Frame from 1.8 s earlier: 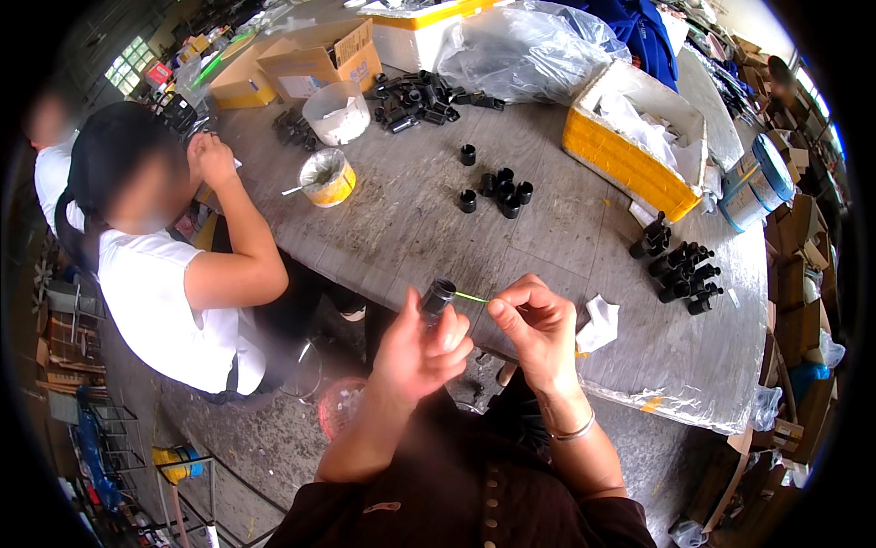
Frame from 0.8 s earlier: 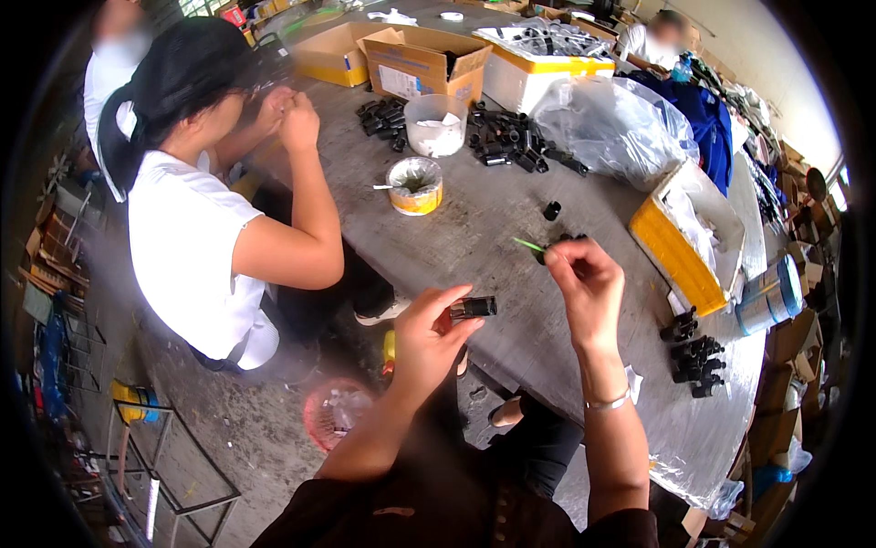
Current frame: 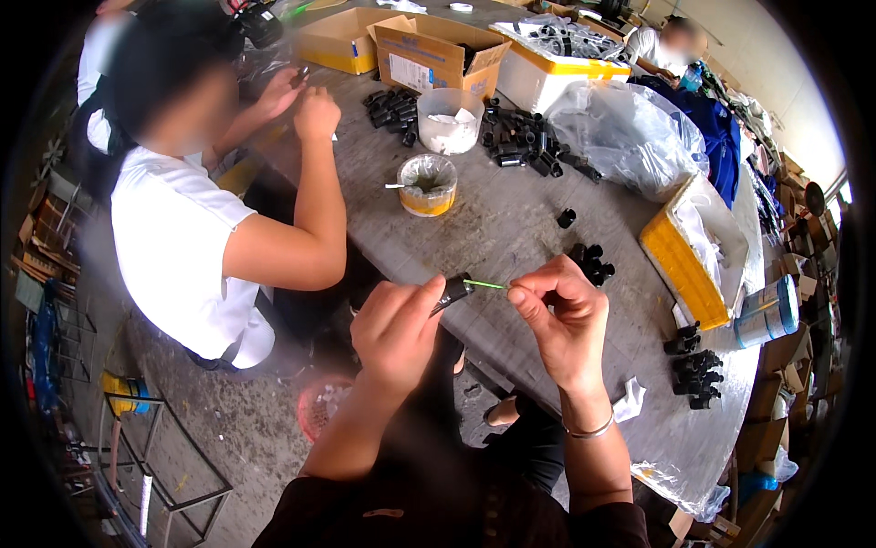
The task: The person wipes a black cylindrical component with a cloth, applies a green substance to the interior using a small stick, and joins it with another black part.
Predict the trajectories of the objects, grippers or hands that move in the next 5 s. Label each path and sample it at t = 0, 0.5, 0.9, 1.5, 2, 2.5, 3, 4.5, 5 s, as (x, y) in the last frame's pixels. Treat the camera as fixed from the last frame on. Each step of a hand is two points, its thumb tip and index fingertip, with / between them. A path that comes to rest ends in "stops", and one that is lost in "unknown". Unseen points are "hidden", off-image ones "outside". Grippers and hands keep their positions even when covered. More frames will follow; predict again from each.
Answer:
black cylinder with metal end: (452, 290) (458, 303) (464, 312) (496, 323) (499, 322) (502, 323) (507, 326) (498, 331) (494, 312)
thin green stick: (486, 285) (501, 304) (508, 316) (531, 332) (538, 330) (538, 332) (542, 332) (539, 338) (547, 332)
left hand: (438, 295)/(440, 278) (455, 308)/(446, 286) (475, 328)/(454, 300) (477, 324)/(489, 335) (459, 306)/(499, 346) (458, 305)/(503, 356) (465, 312)/(507, 346) (501, 345)/(490, 321) (479, 324)/(488, 321)
right hand: (509, 294)/(516, 290) (522, 316)/(531, 312) (532, 327)/(539, 324) (551, 342)/(557, 341) (558, 343)/(564, 343) (558, 342)/(563, 342) (558, 344)/(561, 344) (557, 349)/(562, 351) (564, 342)/(568, 342)

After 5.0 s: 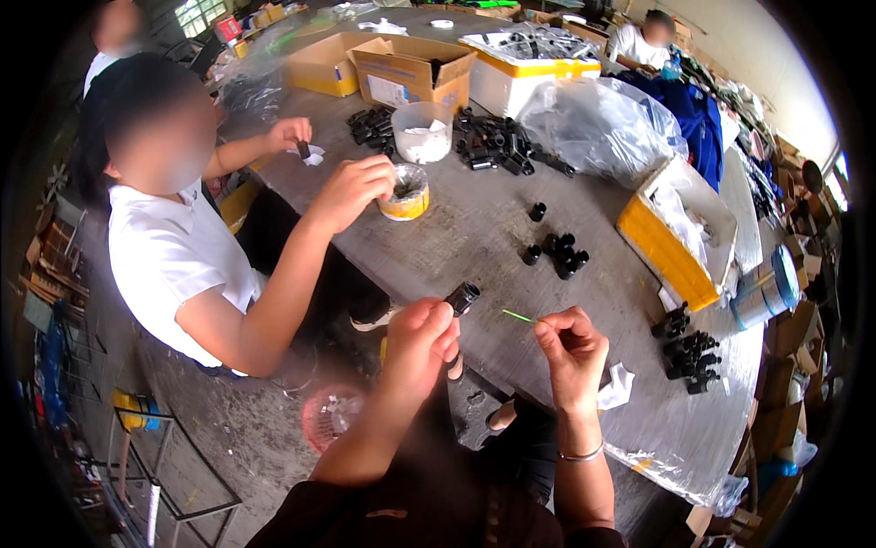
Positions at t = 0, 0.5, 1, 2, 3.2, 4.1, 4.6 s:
black cylinder with metal end: (461, 299) (441, 312) (437, 318) (499, 321) (530, 313) (525, 320) (525, 319)
short black cap sleeve: (580, 259) (580, 259) (580, 259) (589, 254) (570, 320) (563, 325) (558, 326)
left hand: (446, 310)/(457, 308) (442, 326)/(440, 301) (436, 335)/(437, 308) (497, 338)/(498, 311) (531, 332)/(528, 296) (528, 338)/(526, 308) (525, 334)/(517, 295)
right hand: (535, 326)/(540, 326) (464, 191)/(469, 187) (435, 197)/(433, 183) (593, 266)/(598, 238) (566, 341)/(582, 309) (563, 344)/(574, 317) (562, 338)/(561, 313)

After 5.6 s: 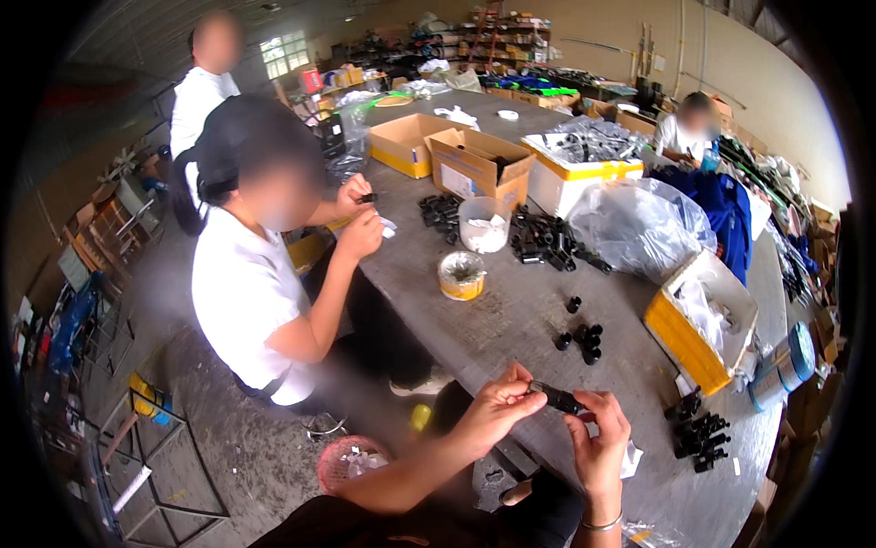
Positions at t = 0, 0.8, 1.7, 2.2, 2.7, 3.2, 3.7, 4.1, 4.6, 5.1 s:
black cylinder with metal end: (547, 395) (548, 390) (549, 393) (542, 387) (522, 379) (550, 381) stops
short black cap sleeve: (569, 404) (570, 398) (569, 405) (559, 396) (540, 387) (568, 387) stops
left hand: (543, 399)/(539, 408) (541, 400)/(542, 405) (545, 401)/(543, 405) (527, 388)/(536, 388) (519, 384)/(523, 387) (538, 387)/(545, 385) (540, 388)/(547, 380) (539, 388)/(547, 378) (539, 384)/(544, 385) (531, 385)/(537, 383)
right hand: (565, 418)/(579, 394) (639, 474)/(641, 465) (619, 485)/(621, 485) (609, 482)/(612, 484) (604, 476)/(607, 473) (617, 475)/(620, 473) (617, 473)/(622, 473) (615, 475)/(619, 477) (616, 476)/(621, 475) (611, 486)/(665, 454)

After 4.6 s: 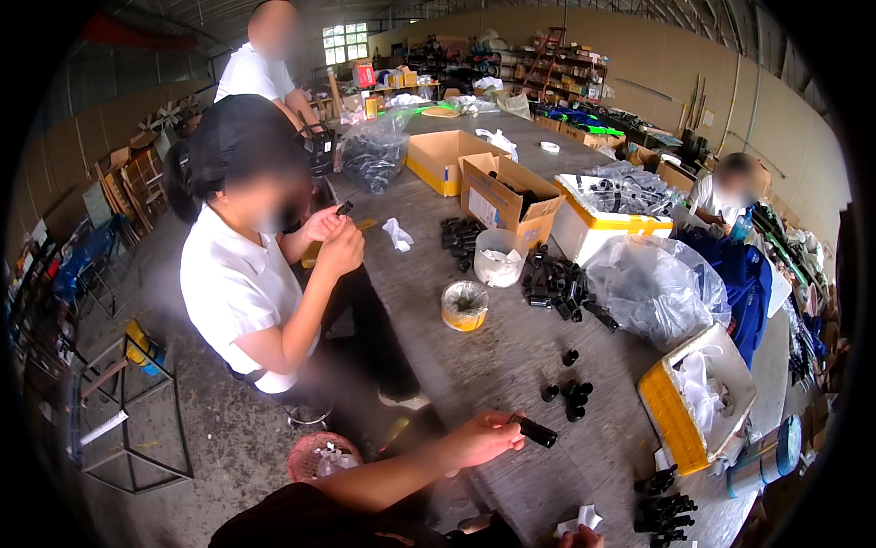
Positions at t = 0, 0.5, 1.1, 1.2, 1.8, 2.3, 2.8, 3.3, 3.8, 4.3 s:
short black cap sleeve: (546, 437) (546, 441) (531, 429) (536, 431) (549, 435) (543, 437) (538, 442) (540, 437) stops
left hand: (516, 430)/(520, 432) (508, 429)/(514, 429) (497, 416)/(513, 416) (502, 419)/(517, 418) (516, 428)/(518, 432) (506, 429)/(521, 426) (507, 430)/(507, 442) (504, 429)/(519, 425) stops
right hand: (570, 535)/(576, 535) (558, 547)/(621, 528) outside/(641, 492) outside/(641, 506) (728, 439)/(760, 400) outside outside outside outside outside

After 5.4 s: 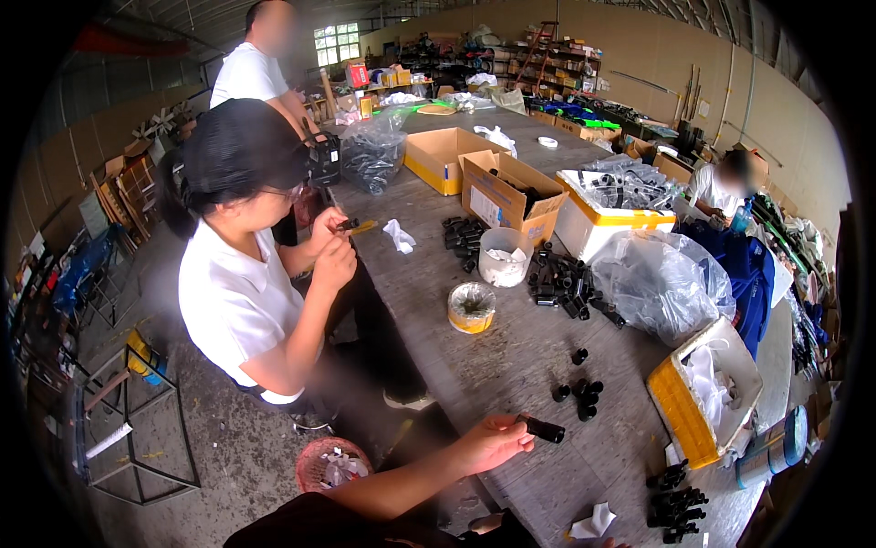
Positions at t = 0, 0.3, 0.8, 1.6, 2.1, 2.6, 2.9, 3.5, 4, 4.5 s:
black cylinder with metal end: (535, 427) (533, 427) (536, 424) (537, 424) (555, 439) (560, 451) (552, 444) (565, 447) (557, 440) (552, 448)
short black cap sleeve: (554, 433) (553, 433) (556, 430) (556, 429) (571, 454) (574, 464) (568, 459) (581, 460) (573, 456) (566, 463)
left hand: (518, 427)/(530, 427) (515, 427)/(529, 426) (521, 425)/(525, 431) (518, 421)/(517, 431) (549, 432)/(545, 438) (555, 445)/(537, 454) (549, 442)/(517, 449) (547, 437)/(555, 442) (541, 449)/(544, 446) (541, 453)/(541, 442)
right hand: outside outside outside/(624, 547) (608, 545)/(608, 547) (578, 504)/(609, 487) (565, 474)/(585, 461) (550, 473)/(579, 454) (569, 468)/(588, 452) (569, 466)/(573, 452) (571, 470)/(564, 469)

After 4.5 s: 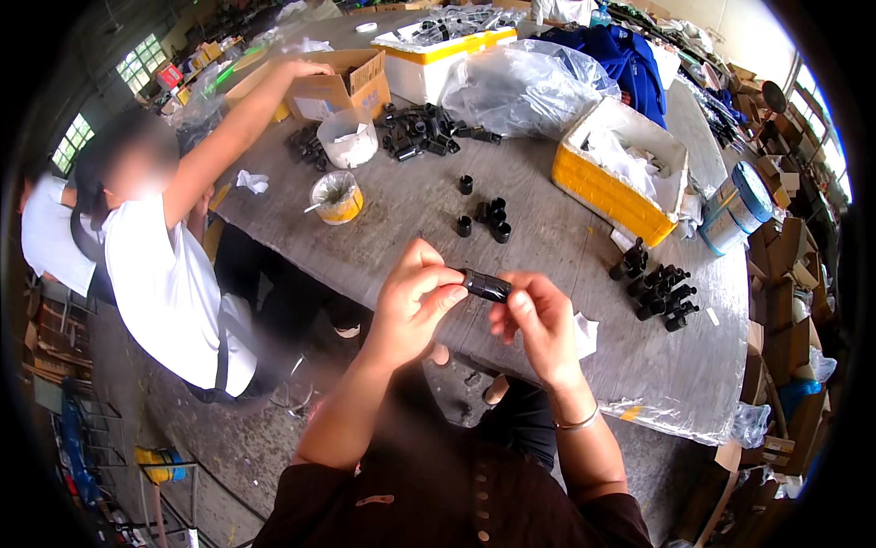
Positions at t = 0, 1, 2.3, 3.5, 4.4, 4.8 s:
black cylinder with metal end: (475, 282) (477, 288) (473, 290) (487, 294) stops
short black cap sleeve: (500, 290) (502, 296) (498, 297) (510, 303) (514, 298) (508, 306)
left hand: (466, 293)/(459, 282) (475, 298)/(457, 303) (471, 289)/(469, 301) (479, 299)/(475, 297) (481, 301)/(480, 290) (477, 295)/(470, 289)
right hand: (508, 295)/(504, 298) (490, 309)/(506, 280) (482, 323)/(498, 288) (494, 322)/(515, 287) (514, 308)/(504, 294) (493, 325)/(518, 289)

